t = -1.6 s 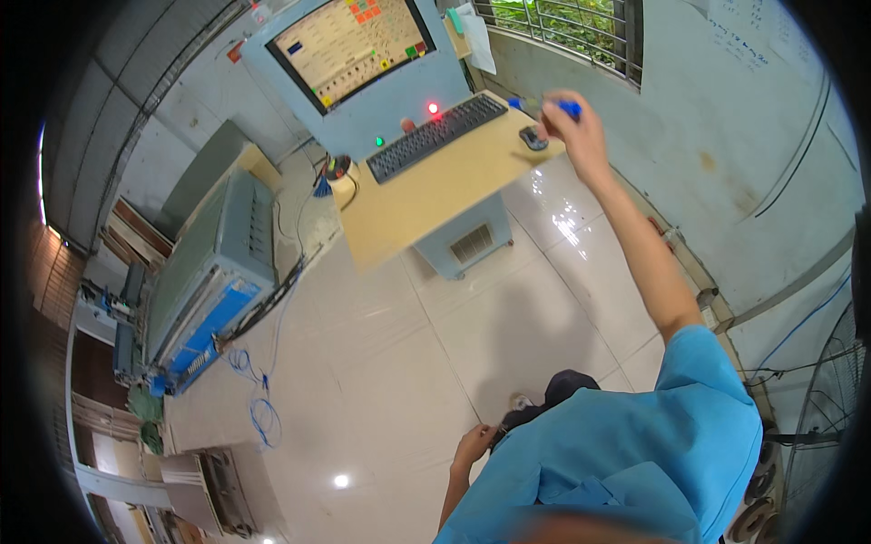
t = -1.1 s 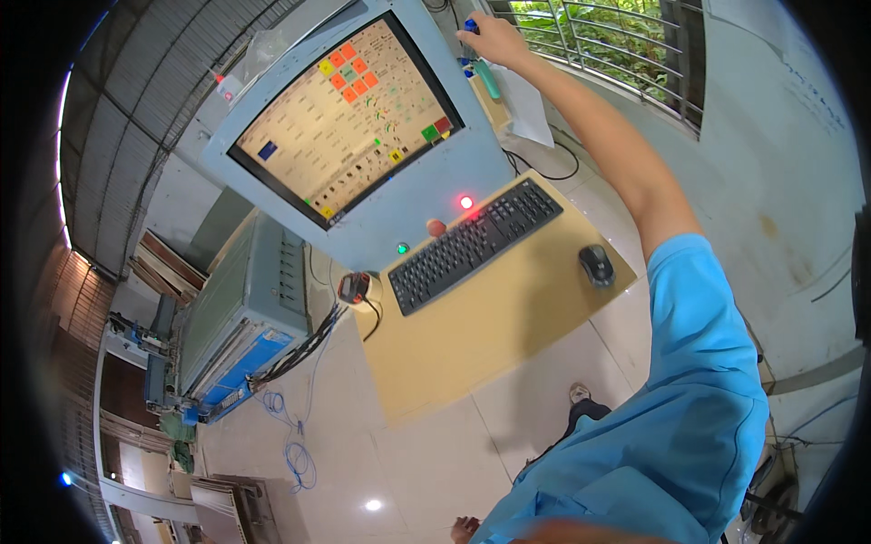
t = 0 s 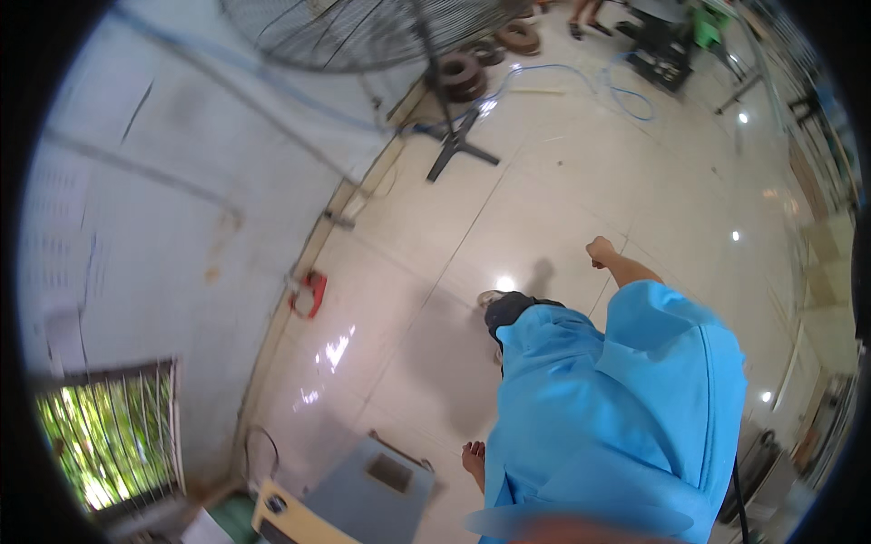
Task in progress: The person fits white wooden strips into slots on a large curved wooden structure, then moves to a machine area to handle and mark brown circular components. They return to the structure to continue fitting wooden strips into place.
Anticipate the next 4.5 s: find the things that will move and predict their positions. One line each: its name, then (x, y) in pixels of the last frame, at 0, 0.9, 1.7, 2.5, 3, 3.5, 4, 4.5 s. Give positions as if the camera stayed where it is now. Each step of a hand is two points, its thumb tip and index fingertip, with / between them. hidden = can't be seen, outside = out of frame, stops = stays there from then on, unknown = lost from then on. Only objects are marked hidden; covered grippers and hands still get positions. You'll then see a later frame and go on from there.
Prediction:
left hand: (465, 442)/(471, 439) (545, 148)/(542, 156) (596, 92)/(594, 98) (518, 81)/(505, 83) (475, 83)/(458, 76) (468, 84)/(455, 76) stops
right hand: (587, 252)/(590, 258) (590, 130)/(590, 137) (575, 97)/(575, 100) (569, 101)/(571, 104) (546, 103)/(546, 106) (537, 125)/(539, 125) (537, 117)/(538, 118) (537, 115)/(537, 116)

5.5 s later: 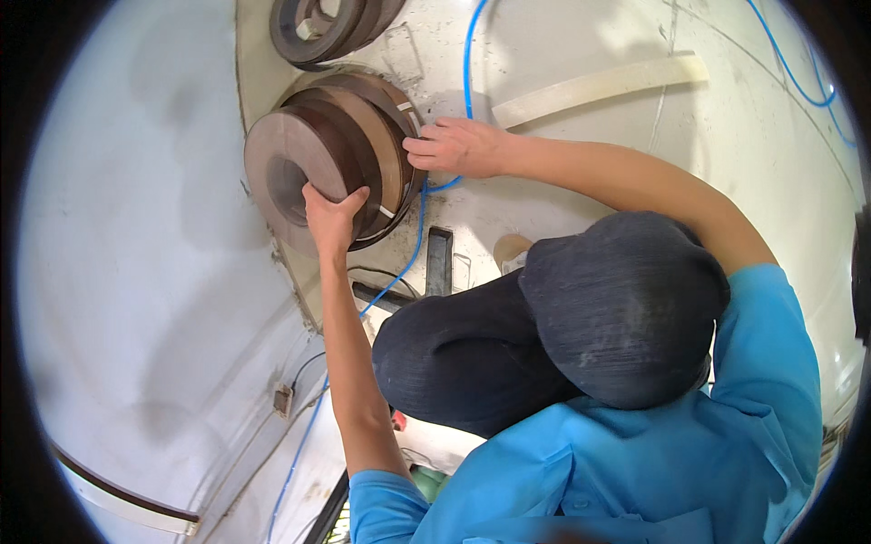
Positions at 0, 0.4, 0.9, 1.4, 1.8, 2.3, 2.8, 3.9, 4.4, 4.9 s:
dark brown edge banding roll: (316, 20) (316, 20) (316, 20) (316, 20) (325, 9) (325, 5) (335, 12) (331, 13) (340, 15) (424, 36)
right hand: (445, 160)/(421, 157) (442, 157)/(425, 156) (464, 153)/(429, 136) (368, 39)/(337, 30) (384, 34)/(361, 20) (381, 37)/(360, 17) (400, 40)/(375, 20) (369, 49)/(367, 46) (395, 48)/(384, 45) (494, 61)/(480, 57)

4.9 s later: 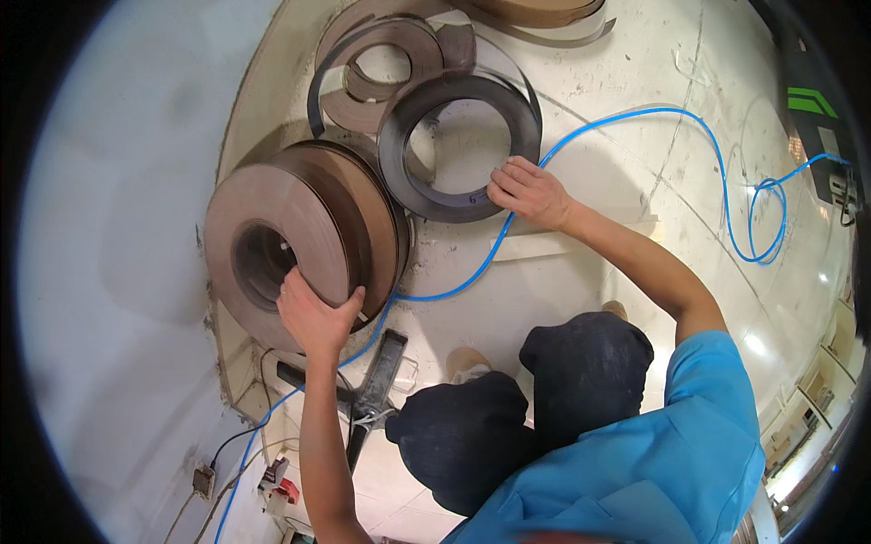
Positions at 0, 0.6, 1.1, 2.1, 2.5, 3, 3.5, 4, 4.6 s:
dark brown edge banding roll: (459, 147) (460, 134) (525, 145) (683, 361) (672, 338) (774, 345) (717, 354) (634, 324) (715, 255)
left hand: (355, 292)/(301, 268) (357, 290)/(305, 266) (354, 278)/(303, 260) (703, 110)/(706, 146) outside/(571, 19) (722, 205)/(700, 171) (775, 201)/(751, 205) (475, 24)/(519, 51) (739, 218)/(708, 191)
right hand: (505, 191)/(497, 186) (500, 202)/(492, 177) (529, 186)/(519, 145) (687, 317)/(676, 226) (599, 369)/(645, 245) (810, 345)/(763, 205) (808, 97)/(712, 160) (591, 320)/(587, 229) outside

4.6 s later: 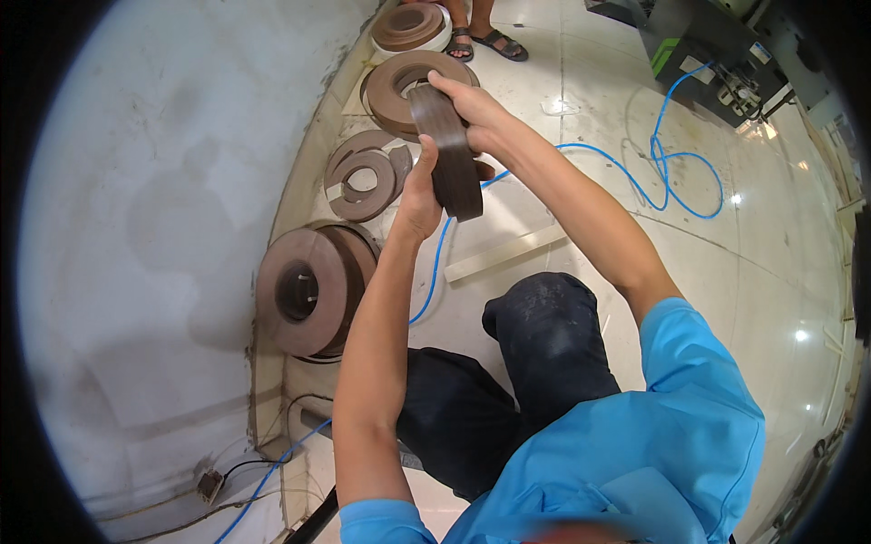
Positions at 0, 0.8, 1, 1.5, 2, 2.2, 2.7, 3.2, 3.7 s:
dark brown edge banding roll: (446, 151) (405, 189) (396, 209) (407, 230) (412, 199) (405, 192) (354, 158) (361, 160) hidden
short cream strip: (506, 252) (506, 252) (506, 252) (506, 252) (506, 252) (506, 252) (506, 252) (506, 252) (499, 287)
left hand: (433, 133)/(475, 145) (369, 143)/(386, 150) (406, 175)/(406, 187) (433, 203)/(430, 208) (394, 164)/(400, 169) (389, 165)/(396, 170) (319, 196)/(312, 204) (345, 161)/(337, 162) (390, 231)/(376, 229)
right hand: (430, 69)/(419, 94) (431, 185)/(425, 147) (487, 236)/(488, 205) (513, 311)/(509, 301) (441, 233)/(441, 205) (413, 227)/(417, 206) (356, 216)/(355, 190) (400, 228)/(396, 209) (519, 288)/(510, 277)

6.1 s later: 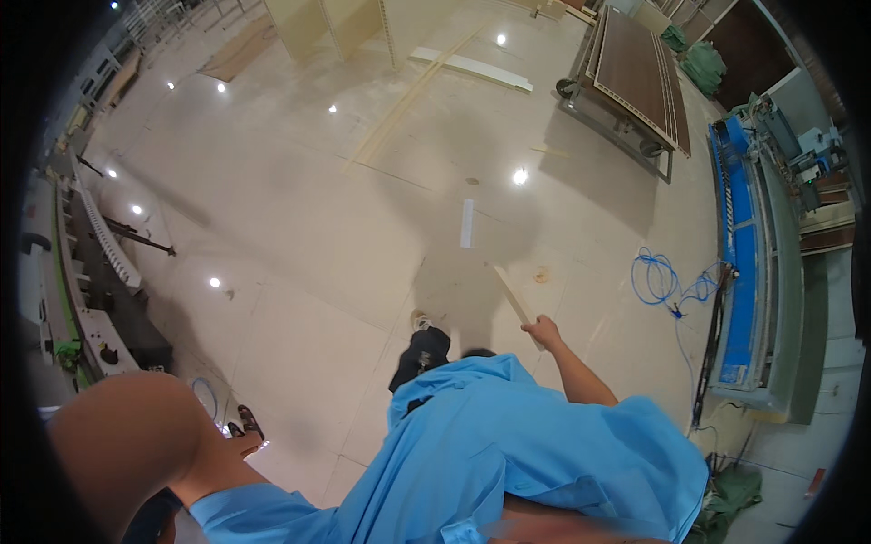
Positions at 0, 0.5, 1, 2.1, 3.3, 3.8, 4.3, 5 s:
short cream strip: (516, 303) (535, 282) (425, 68) (401, 88) outside outside outside outside
long cream strip: (403, 105) (403, 105) (403, 105) (412, 46) outside outside outside outside
right hand: (521, 328)/(535, 324) (526, 298)/(530, 310) (429, 88)/(432, 99) (402, 100)/(399, 105) outside outside outside outside

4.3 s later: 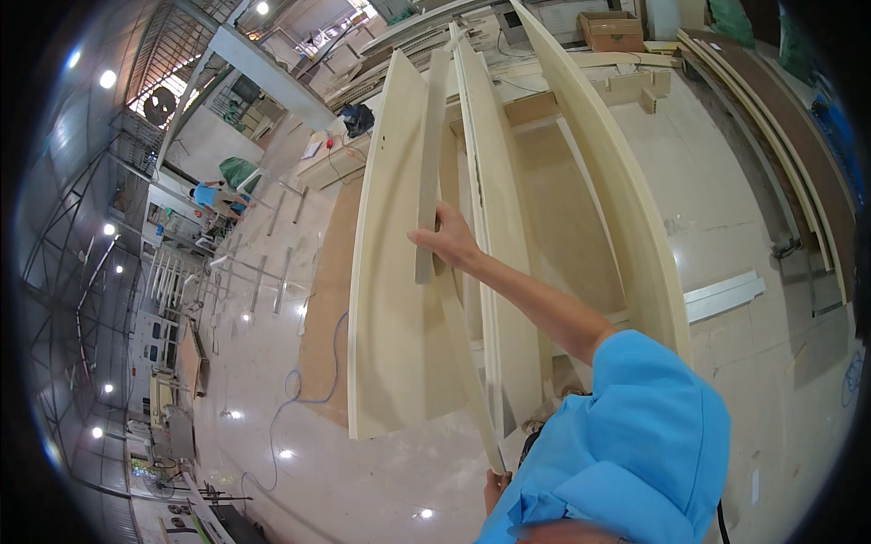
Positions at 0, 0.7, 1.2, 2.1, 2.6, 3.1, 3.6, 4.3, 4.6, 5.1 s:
short cream strip: (431, 160) (406, 110) (476, 99) (479, 136) (478, 130) (485, 133) (522, 173) (536, 142) (512, 115) (504, 126)
long cream strip: (445, 279) (428, 242) (423, 225) (462, 249) (445, 240) (454, 237) (492, 262) (505, 235) (477, 233) (480, 240)
left hand: (511, 470)/(503, 472) (506, 441)/(498, 445) (499, 432)/(490, 436) (515, 448)/(505, 450) (514, 445)/(506, 441) (509, 446)/(502, 451) (515, 459)/(506, 467) (516, 479)/(513, 481) (519, 473)/(516, 473) (514, 473)/(512, 470)
right hand: (410, 234)/(411, 215) (374, 164)/(377, 151) (384, 122)/(380, 131) (408, 170)/(410, 175) (390, 161)/(394, 174) (413, 158)/(414, 167) (469, 191)/(471, 196) (484, 154)/(482, 156) (443, 135)/(443, 138) (447, 141)/(446, 146)

